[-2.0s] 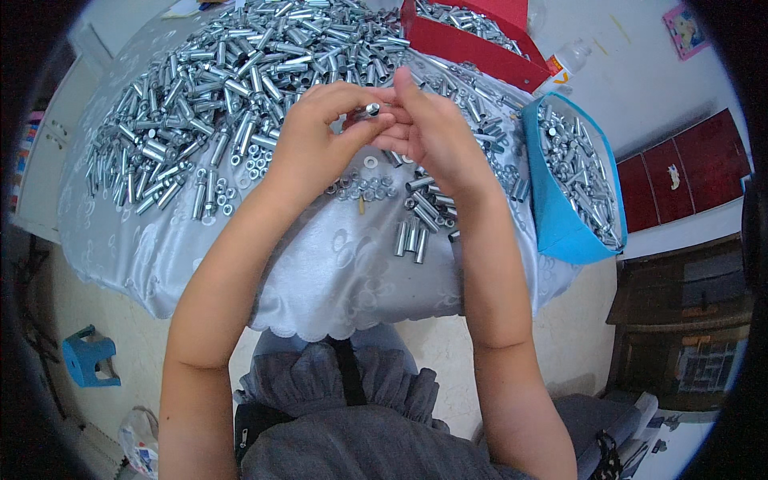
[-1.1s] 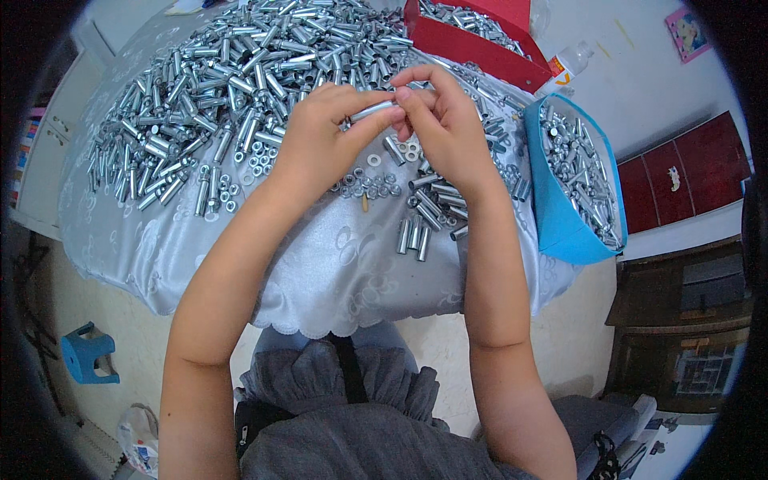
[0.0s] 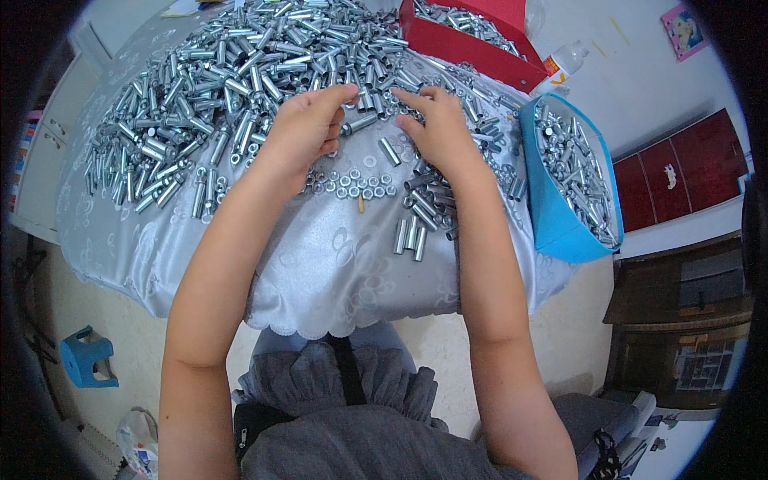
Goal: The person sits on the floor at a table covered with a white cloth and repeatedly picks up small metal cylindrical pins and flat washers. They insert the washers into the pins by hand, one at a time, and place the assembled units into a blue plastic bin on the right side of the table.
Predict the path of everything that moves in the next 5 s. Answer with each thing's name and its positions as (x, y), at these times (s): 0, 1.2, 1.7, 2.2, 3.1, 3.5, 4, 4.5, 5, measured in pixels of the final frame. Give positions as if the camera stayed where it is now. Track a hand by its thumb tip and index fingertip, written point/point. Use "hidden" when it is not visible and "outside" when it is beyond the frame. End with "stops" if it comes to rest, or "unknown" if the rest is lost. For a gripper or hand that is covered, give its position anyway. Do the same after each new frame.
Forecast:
silver sleeve anchor bolt: (342, 98) (352, 108) (353, 109) (361, 109) (357, 105) (357, 104) (364, 107) (368, 113) (354, 106)
small flat metal washer: hidden (403, 115) (397, 97) (376, 101) (370, 98) (365, 98) hidden hidden hidden
small silver hex nut: hidden hidden hidden hidden hidden hidden hidden (402, 123) (395, 92)
left hand: (353, 87)/(356, 106) (365, 102)/(364, 117) (365, 102)/(361, 118) (367, 101)/(349, 118) (360, 90)/(352, 109) (359, 85)/(357, 106) (367, 90)/(366, 113) (373, 97)/(379, 118) (360, 92)/(367, 110)
right hand: (404, 117)/(401, 101) (410, 115)/(413, 113) (403, 100)/(402, 90) (384, 100)/(376, 91) (379, 94)/(375, 95) (374, 98)/(370, 96) (379, 106)/(374, 99) (407, 128)/(415, 124) (402, 103)/(405, 93)

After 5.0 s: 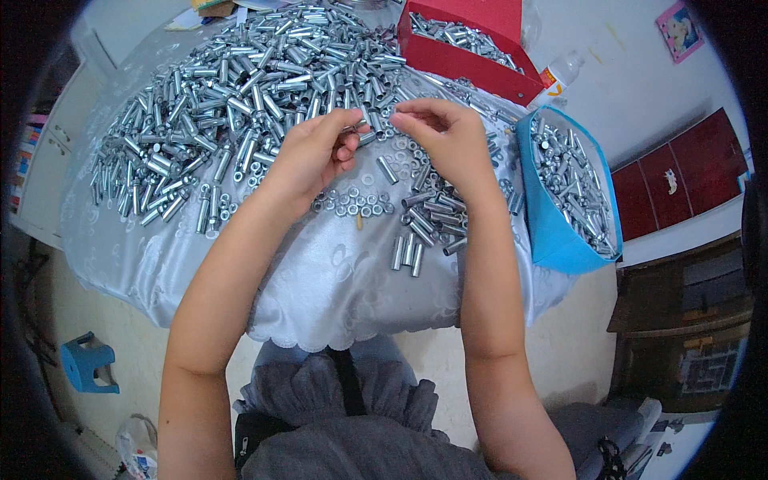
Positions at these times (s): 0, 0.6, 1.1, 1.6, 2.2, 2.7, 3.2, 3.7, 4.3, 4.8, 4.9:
small silver hex nut: (392, 112) (359, 130) (361, 128) (362, 129) (362, 133) (370, 130) (370, 134) (373, 135) (371, 134) (363, 133) (364, 134)
left hand: (358, 112)/(365, 129) (340, 102)/(346, 137) (347, 110)/(339, 143) (349, 110)/(344, 146) (347, 112)/(341, 144) (349, 110)/(339, 144) (353, 112)/(346, 145) stops
right hand: (399, 122)/(402, 112) (369, 141)/(364, 121) (373, 139)/(363, 118) (368, 140)/(365, 127) (369, 142)/(364, 126) (377, 148)/(375, 118) (375, 149)/(374, 124) (375, 149)/(379, 126) (376, 156)/(380, 131) (365, 147)/(377, 146) (364, 146)/(378, 147)

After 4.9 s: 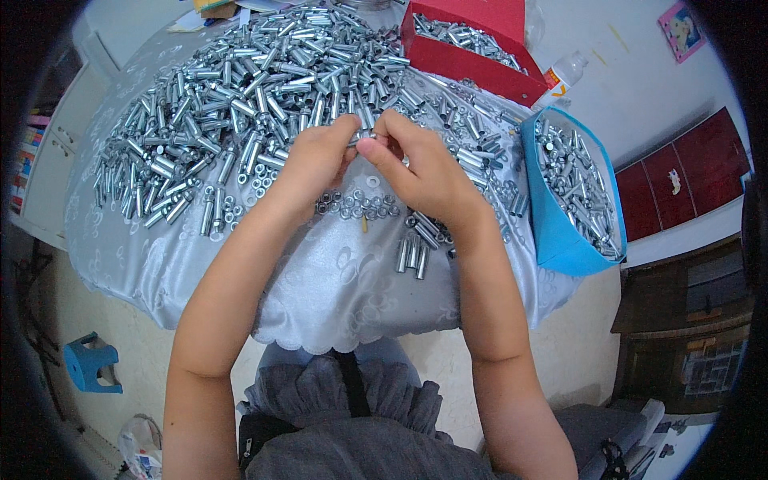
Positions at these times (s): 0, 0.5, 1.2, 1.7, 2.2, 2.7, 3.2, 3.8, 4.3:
silver sleeve anchor bolt: (358, 138) (355, 137) (343, 135) (350, 66) hidden hidden hidden hidden hidden
handful of silver metal sleeves: hidden hidden hidden hidden hidden hidden hidden (485, 134) (445, 122)
left hand: (356, 118)/(352, 150) (353, 113)/(351, 154) (376, 133)/(360, 140) (318, 67)/(309, 57) (377, 143)/(373, 117) (382, 185)/(389, 175) (377, 183)/(383, 172) (376, 184)/(382, 171) unknown
right hand: (368, 148)/(382, 149) (363, 136)/(366, 152) (412, 93)/(415, 123) (444, 85)/(441, 109) (468, 84)/(465, 107) (502, 88)/(497, 102) (488, 117)/(504, 116) (471, 124)/(506, 128) (435, 129)/(452, 122)

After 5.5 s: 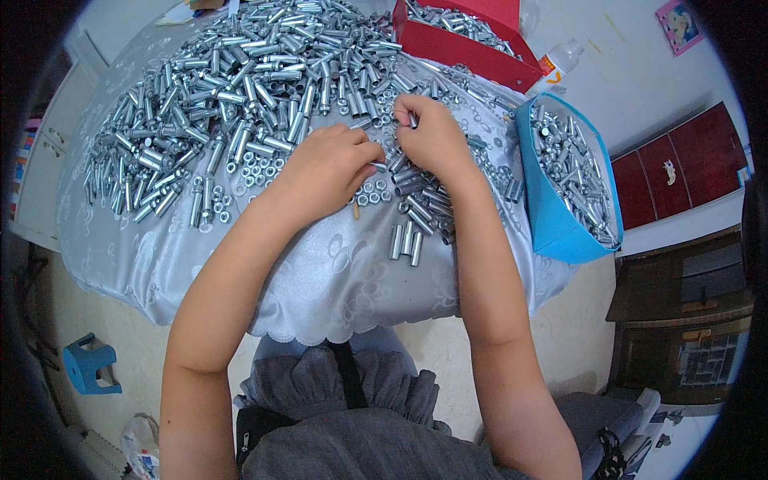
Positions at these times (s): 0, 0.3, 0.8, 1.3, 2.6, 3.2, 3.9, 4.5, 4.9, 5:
silver metal sleeve: (376, 164) (376, 165) (375, 164) (376, 165) (285, 74) (285, 70) (224, 67) (218, 67) (229, 67) (233, 65)
handful of silver metal sleeves: (413, 120) (430, 108) (442, 103) (447, 93) hidden hidden hidden hidden hidden hidden
left hand: (370, 172)/(376, 160) (370, 172)/(376, 160) (371, 171)/(376, 161) (370, 172)/(376, 161) (295, 68)/(303, 72) (292, 66)/(302, 68) (215, 67)/(238, 58) (211, 68)/(234, 58) (223, 65)/(244, 57) (224, 64)/(247, 56)
right hand: (406, 128)/(404, 124) (414, 114)/(416, 113) (450, 86)/(444, 75) (475, 75)/(460, 64) (484, 221)/(473, 206) (460, 237)/(466, 222) (455, 137)/(465, 122) (328, 89)/(344, 85) (323, 98)/(345, 89) (324, 98)/(335, 83)

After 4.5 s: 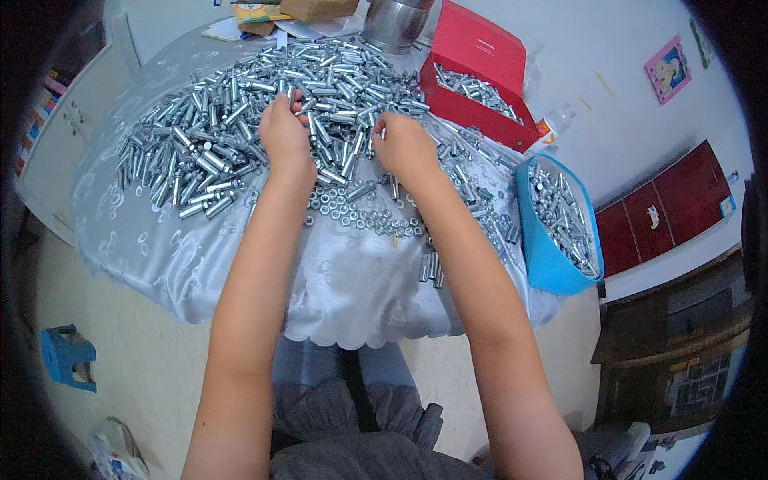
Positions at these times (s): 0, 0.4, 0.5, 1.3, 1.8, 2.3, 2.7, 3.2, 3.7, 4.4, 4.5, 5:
silver metal sleeve: (290, 97) (299, 99) (303, 99) (318, 104) (375, 119) (407, 133) (413, 138) (436, 142) (438, 158) (431, 153) (431, 160) (426, 167)
silver threaded bolt: hidden hidden hidden (387, 124) (436, 150) (412, 170) (413, 174) (414, 176) (414, 193) (419, 181) (420, 184) hidden
left hand: (282, 96)/(302, 93) (292, 96)/(310, 94) (294, 96)/(313, 94) (310, 100)/(327, 100) (368, 115)/(377, 118) (405, 140)/(403, 123) (410, 144)/(408, 131) (428, 148)/(425, 132) (433, 165)/(432, 150) (429, 162)/(426, 148) (430, 167)/(429, 152) (418, 173)/(420, 155)
right hand: (373, 137)/(384, 135) (366, 144)/(382, 139) (366, 144)/(376, 132) (378, 145)/(381, 136) (450, 134)/(436, 135) (412, 163)/(403, 158) (430, 155)/(414, 153) (459, 149)/(413, 146) (460, 158)/(412, 153) (473, 152)/(430, 153) (474, 152)/(432, 153) (455, 149)/(423, 145)

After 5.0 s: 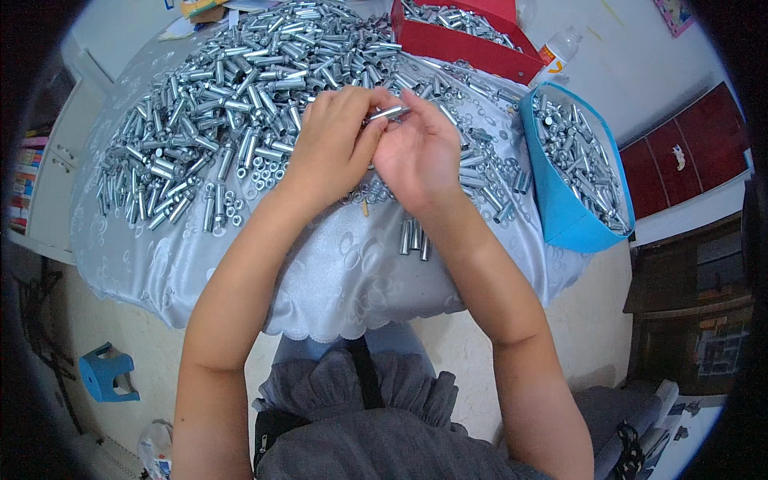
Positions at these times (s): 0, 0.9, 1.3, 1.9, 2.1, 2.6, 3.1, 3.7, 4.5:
silver metal sleeve: (389, 114) (371, 111) (319, 79) (314, 86) (320, 91) (351, 107) (360, 109) (374, 113) (365, 102)
small flat metal washer: hidden hidden hidden (368, 167) (368, 167) (381, 100) (381, 99) (386, 99) hidden
left hand: (380, 123)/(379, 101) (364, 81)/(361, 133) (308, 63)/(314, 109) (307, 71)/(302, 114) (316, 77)/(308, 118) (349, 95)/(327, 129) (358, 90)/(332, 132) (371, 88)/(393, 118) (357, 86)/(371, 110)
right hand: (421, 86)/(380, 89) (392, 90)/(357, 89) (379, 143)/(386, 141) (377, 172)/(382, 163) (375, 171)/(380, 163) (387, 107)/(383, 98) (389, 101)/(384, 99) (392, 107)/(394, 100) (422, 100)/(424, 98)

